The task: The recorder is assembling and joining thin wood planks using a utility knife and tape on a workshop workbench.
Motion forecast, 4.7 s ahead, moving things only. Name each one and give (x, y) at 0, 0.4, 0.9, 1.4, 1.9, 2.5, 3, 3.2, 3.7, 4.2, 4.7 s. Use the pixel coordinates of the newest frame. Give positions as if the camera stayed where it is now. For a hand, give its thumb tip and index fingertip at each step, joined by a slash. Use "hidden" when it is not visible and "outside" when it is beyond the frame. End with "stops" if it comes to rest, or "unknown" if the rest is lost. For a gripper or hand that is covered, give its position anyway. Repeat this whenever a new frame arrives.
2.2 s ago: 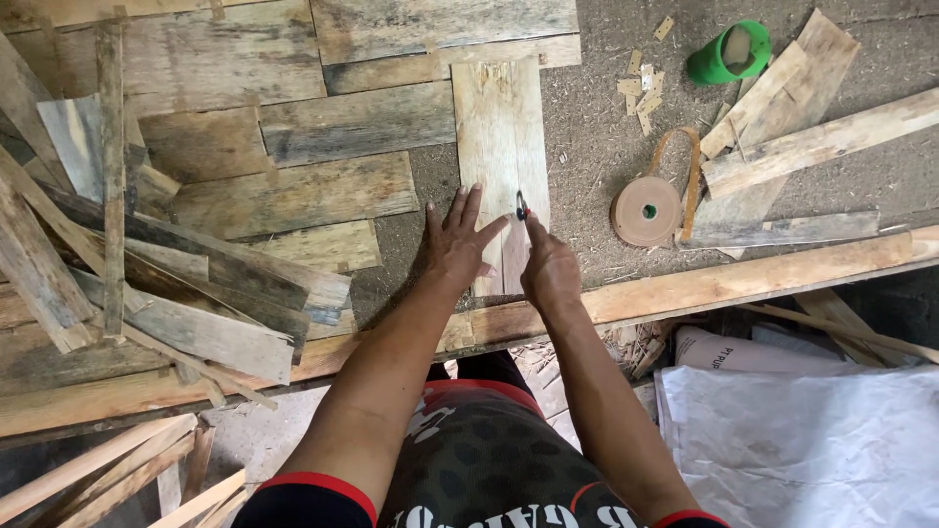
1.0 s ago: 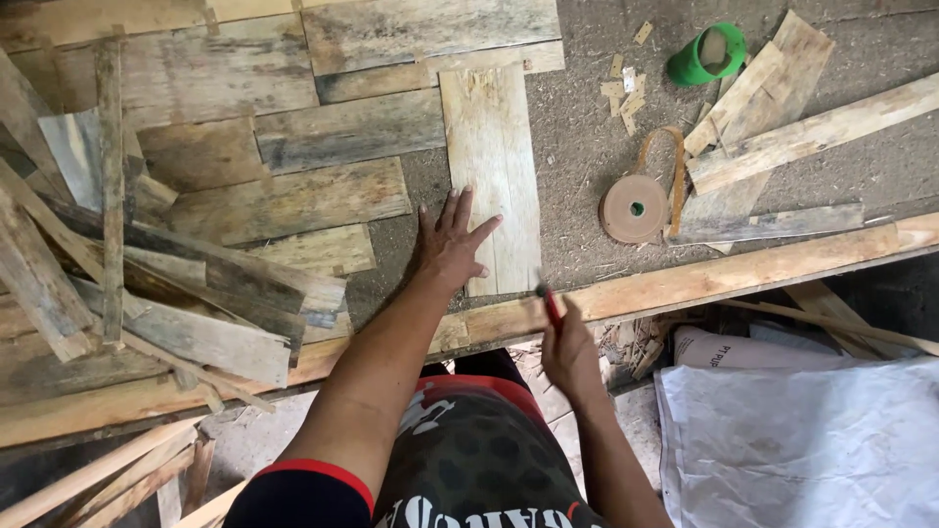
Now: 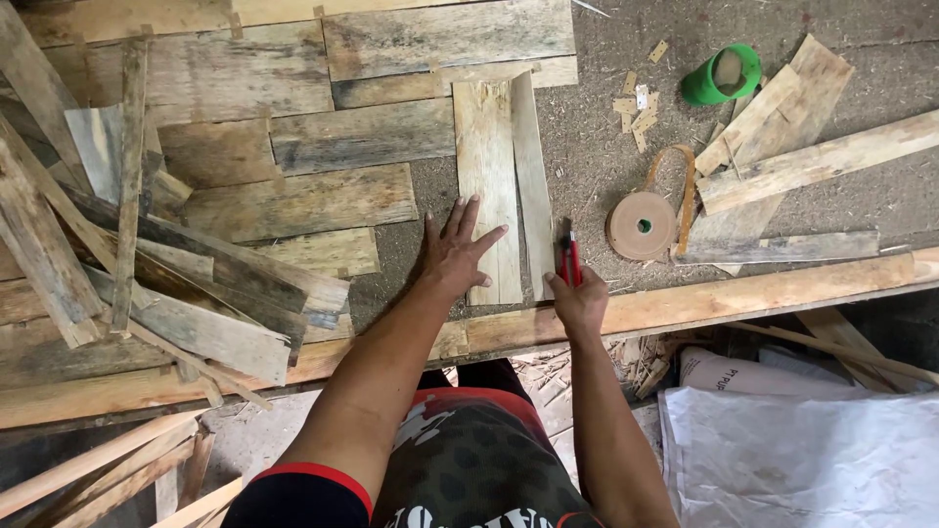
narrow pale wood strip: (531, 183) (529, 188) hidden hidden hidden hidden (529, 178) (529, 178) (530, 196) (625, 148) (759, 139)
red utility knife: (571, 261) (565, 235) (519, 116) (514, 110) (512, 105) (514, 138) (514, 181) (517, 203) (555, 235) (635, 218) (743, 195)
right hand: (548, 276)/(560, 276) (558, 249)/(570, 232) (517, 124)/(519, 110) (518, 128)/(520, 104) (518, 127)/(512, 110) (539, 178)/(527, 144) (535, 212)/(525, 182) (535, 233)/(531, 205) (531, 255)/(558, 243) (599, 228)/(610, 226) (710, 187)/(715, 189)

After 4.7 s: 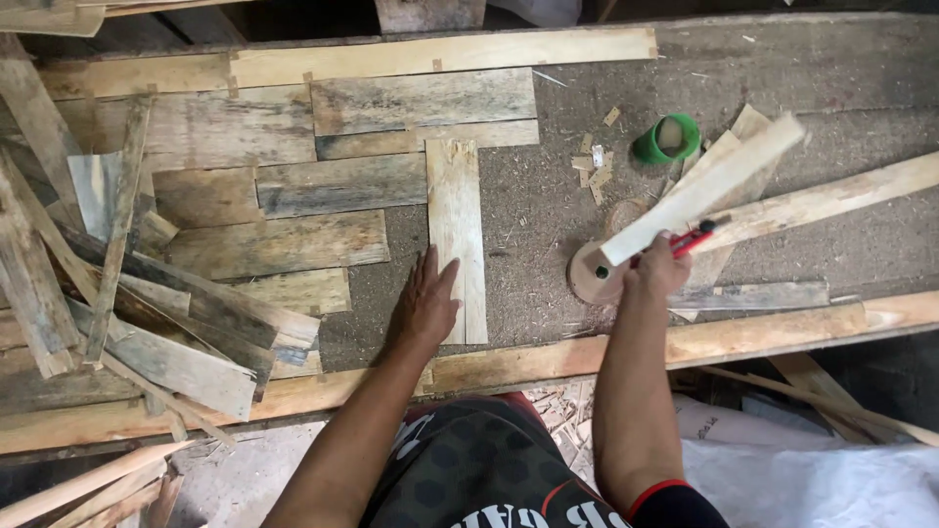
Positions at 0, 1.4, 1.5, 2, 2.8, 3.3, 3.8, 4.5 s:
wide pale wood plank: (456, 241) (439, 177) (442, 168) (508, 199) (498, 238) (494, 225) (503, 207) (502, 207)
red utility knife: (693, 239) (700, 265) stops
left hand: (458, 308)/(459, 262) (432, 242)/(427, 236) (431, 235)/(426, 229) (447, 285)/(437, 285) (406, 272)/(393, 264) (399, 253)/(396, 261) (374, 251)/(379, 233) (372, 252)/(392, 229)
right hand: (664, 232)/(670, 234) (547, 242)/(542, 239) (503, 255)/(499, 248) (453, 262)/(460, 251) (469, 253)/(471, 263) (468, 243)/(470, 253) (472, 223)/(478, 230) (472, 223)/(477, 228)

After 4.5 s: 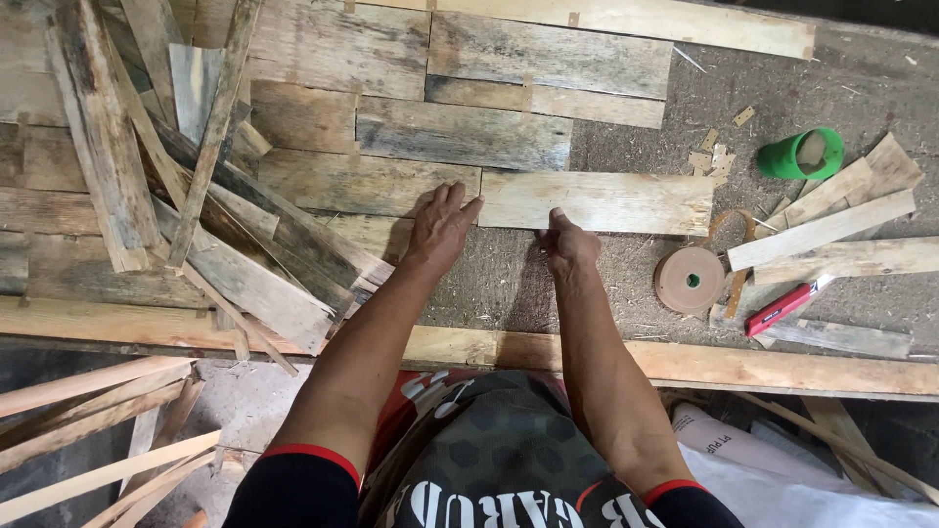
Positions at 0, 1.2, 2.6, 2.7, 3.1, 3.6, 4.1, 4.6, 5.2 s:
right hand: (560, 212)/(561, 218) (584, 225)/(570, 234) (565, 235)/(578, 184) (569, 231)/(577, 186) (570, 227)/(575, 184) (571, 230)/(574, 186) (568, 231)/(572, 180) (571, 233)/(580, 181) (589, 229)/(600, 187)

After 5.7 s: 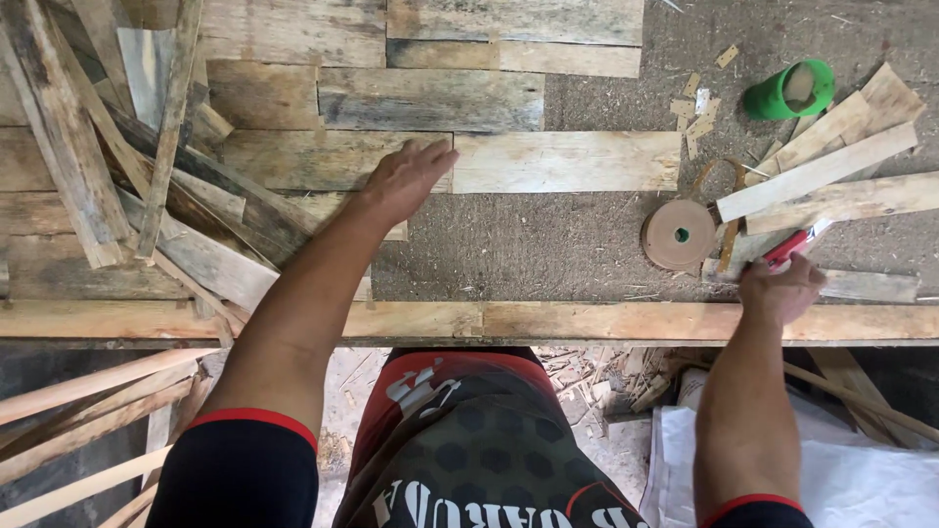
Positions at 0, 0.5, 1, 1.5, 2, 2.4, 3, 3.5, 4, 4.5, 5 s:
wide pale wood plank: (566, 161) (566, 161) (562, 157) (572, 86) (599, 154) (574, 157) (569, 155) (570, 157) (570, 155) (566, 157) (561, 157)
left hand: (407, 178)/(454, 152) (421, 207)/(423, 179) (457, 239)/(426, 189) (459, 245)/(429, 191) (452, 236)/(429, 191) (448, 240)/(432, 183) (451, 241)/(442, 183) (449, 242)/(435, 180) (454, 238)/(427, 177) (457, 241)/(448, 181) (458, 238)/(447, 181)
right hand: (765, 270)/(798, 261) (695, 196)/(713, 184) (569, 177)/(559, 118) (634, 94)/(631, 95) (580, 181)/(589, 174) (566, 183)/(572, 183) (566, 177)/(572, 182) (565, 179)/(571, 183) (565, 178)/(573, 184) (561, 178)/(567, 185) (576, 184)/(567, 193)

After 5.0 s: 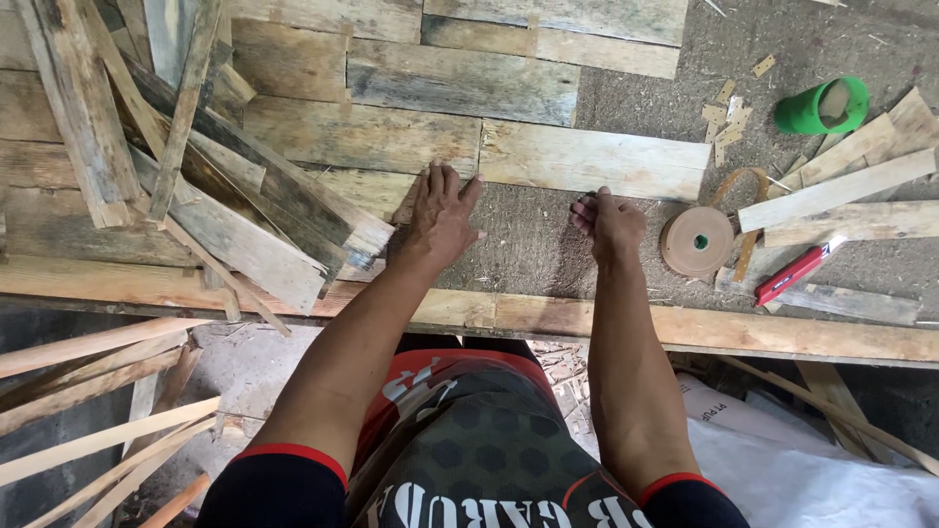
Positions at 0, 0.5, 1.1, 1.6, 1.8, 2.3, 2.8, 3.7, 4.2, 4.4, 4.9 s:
wide pale wood plank: (593, 160) (594, 159) (593, 160) (593, 157) (590, 157) (595, 158) (599, 156) (605, 178) stops
left hand: (482, 233)/(476, 174) (483, 233)/(479, 174) (484, 233)/(479, 174) (482, 233)/(475, 174) (481, 233)/(474, 174) (479, 228)/(467, 167) (478, 227)/(466, 173) (463, 347)/(460, 331) (452, 355)/(448, 342) (464, 348)/(458, 337) (562, 330)/(552, 321)
right hand: (605, 189)/(595, 197) (606, 207)/(619, 194) (597, 211)/(626, 189) (541, 190)/(553, 153) (538, 190)/(550, 154) (544, 193)/(553, 158) (546, 195)/(560, 160) (550, 334)/(556, 337) (631, 284)/(640, 286) (712, 241)/(714, 241) (744, 178)/(755, 181)

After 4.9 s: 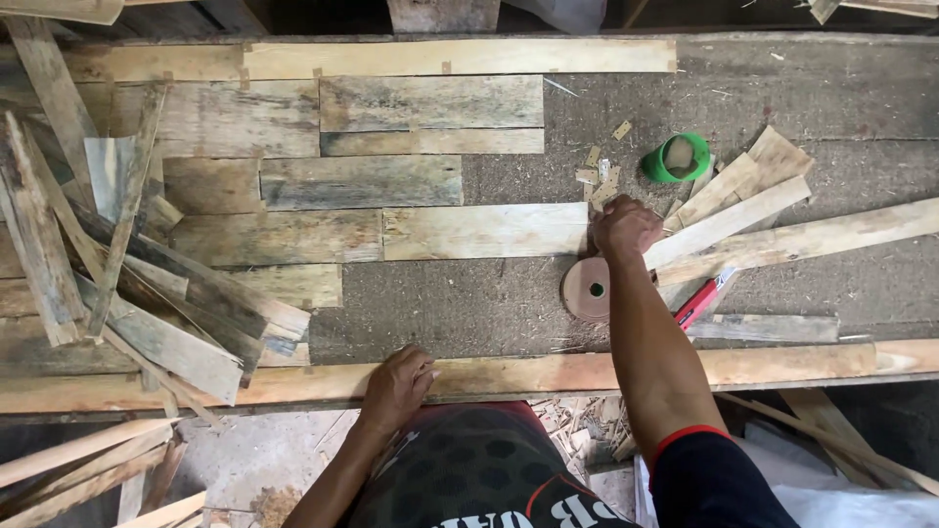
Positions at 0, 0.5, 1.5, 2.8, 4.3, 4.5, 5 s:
green plastic cup: (676, 158) (676, 158) (623, 151) (502, 171) stops
small piece of brown tape: hidden hidden hidden (444, 223) (496, 191) (496, 182) (491, 163)
left hand: (435, 374)/(426, 366) (475, 349)/(468, 337) (452, 359)/(444, 346) (432, 236)/(438, 221) (492, 190)/(492, 181) (490, 179)/(486, 162) (496, 165)/(456, 151)
right hand: (597, 213)/(608, 214) (604, 205)/(607, 201) (597, 167)/(649, 138) (466, 232)/(459, 219) (511, 190)/(508, 182) (505, 181)/(509, 178) (505, 165)/(515, 159)

